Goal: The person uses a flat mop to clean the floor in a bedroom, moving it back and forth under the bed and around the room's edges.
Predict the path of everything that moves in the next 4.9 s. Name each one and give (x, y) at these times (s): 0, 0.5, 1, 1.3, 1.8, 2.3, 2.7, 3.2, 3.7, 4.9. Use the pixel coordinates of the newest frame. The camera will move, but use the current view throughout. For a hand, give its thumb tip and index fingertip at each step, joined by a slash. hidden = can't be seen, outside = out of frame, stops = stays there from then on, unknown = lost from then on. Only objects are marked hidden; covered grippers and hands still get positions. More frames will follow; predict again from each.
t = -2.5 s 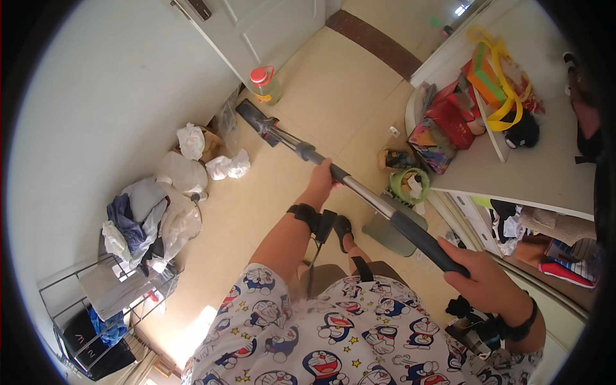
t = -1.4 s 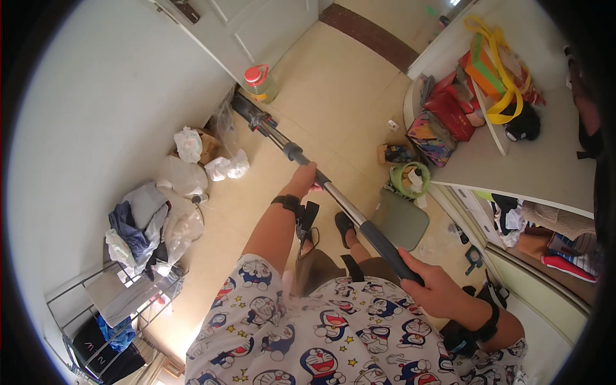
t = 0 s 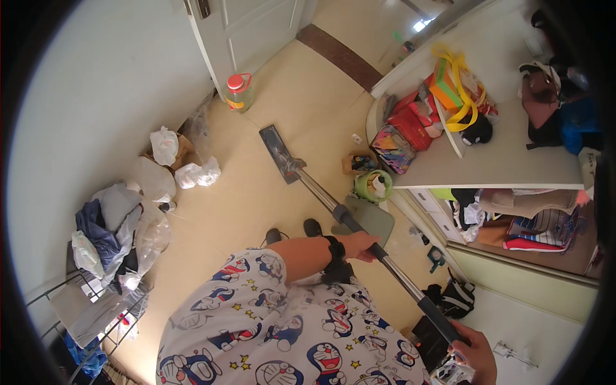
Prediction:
gray flat mop with metal pole: (342, 214) (341, 144) (353, 85) (363, 87) (393, 120) (325, 119) (290, 111) (292, 119) (305, 132) (334, 74)
left hand: (382, 237)/(377, 247) (376, 168)/(375, 179) (373, 114)/(370, 121) (378, 109)/(374, 115) (415, 138)/(416, 149) (359, 132)/(365, 141) (322, 127)/(324, 134) (318, 137)/(318, 146) (332, 153)/(331, 166) (356, 104)/(353, 106)
right hand: (456, 344)/(455, 323) (458, 262)/(455, 237) (447, 167)/(440, 153) (464, 171)/(457, 158) (536, 181)/(531, 171) (516, 165)/(508, 152) (471, 174)/(464, 157) (447, 199)/(435, 184) (472, 203)/(456, 198) (440, 149)/(434, 142)

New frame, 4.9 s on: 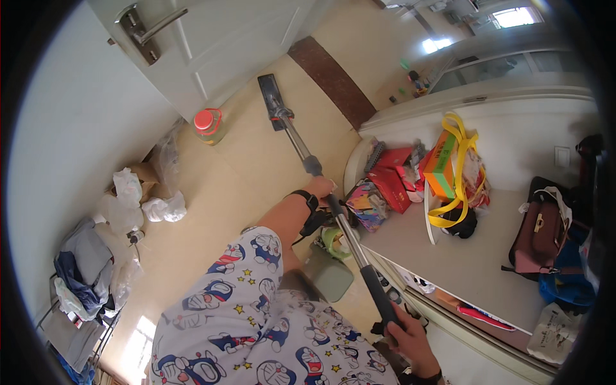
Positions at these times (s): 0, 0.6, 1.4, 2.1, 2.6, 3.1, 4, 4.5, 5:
gray flat mop with metal pole: (312, 166) (318, 180) (356, 210) (400, 84) (385, 23) (360, 8) (284, 163) (289, 282) (296, 243)
left hand: (332, 191)/(328, 191) (317, 211)/(312, 209) (374, 229)/(369, 235) (391, 103)/(391, 108) (384, 44)/(385, 51) (352, 3)/(356, 8) (262, 141)/(263, 141) (272, 253)/(276, 255) (285, 207)/(285, 223)
right hand: (391, 325)/(392, 304) (374, 323)/(356, 324) (440, 343)/(441, 330) (526, 143)/(531, 131) (506, 13)/(524, 10) outside (370, 8)/(351, 12) (326, 158)/(299, 171) (330, 106)/(317, 118)

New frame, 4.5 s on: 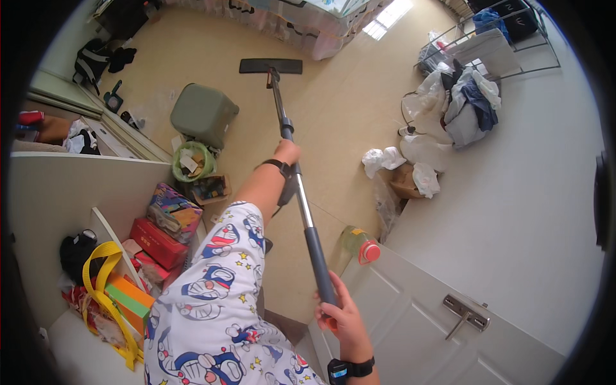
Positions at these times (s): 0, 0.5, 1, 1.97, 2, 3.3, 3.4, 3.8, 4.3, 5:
gray flat mop with metal pole: (287, 127) (270, 168) (288, 336) (328, 206) (333, 200) outside outside outside (254, 352) outside
left hand: (293, 149)/(286, 145) (274, 193)/(269, 175) (295, 347)/(289, 347) (332, 219)/(329, 224) (335, 209)/(331, 214) outside outside outside (266, 340)/(263, 340) outside
right hand: (326, 303)/(333, 274) (318, 333)/(317, 315) outside (335, 367)/(342, 353) (336, 358)/(342, 345) outside outside outside outside outside

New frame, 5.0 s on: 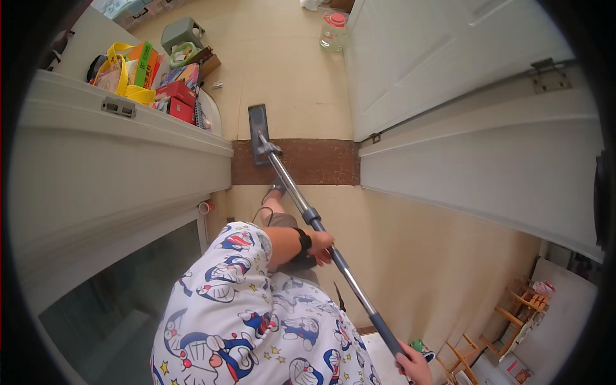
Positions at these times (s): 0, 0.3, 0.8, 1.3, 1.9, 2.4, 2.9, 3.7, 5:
gray flat mop with metal pole: (311, 216) (361, 244) (271, 133) (234, 75) (289, 156) (323, 300) (337, 284) (312, 150) (336, 360)
left hand: (333, 242)/(332, 253) (388, 267)/(385, 275) (295, 155)/(297, 166) (249, 95)/(249, 102) (303, 190)/(289, 187) (326, 327)/(319, 329) (346, 308)/(343, 314) (304, 174)/(301, 176) (325, 371)/(315, 373)
right hand: (398, 356)/(396, 343) (453, 380)/(457, 370) (350, 285)/(364, 263) (250, 176)/(259, 169) (312, 318)/(309, 307) outside outside (283, 300)/(287, 288) outside

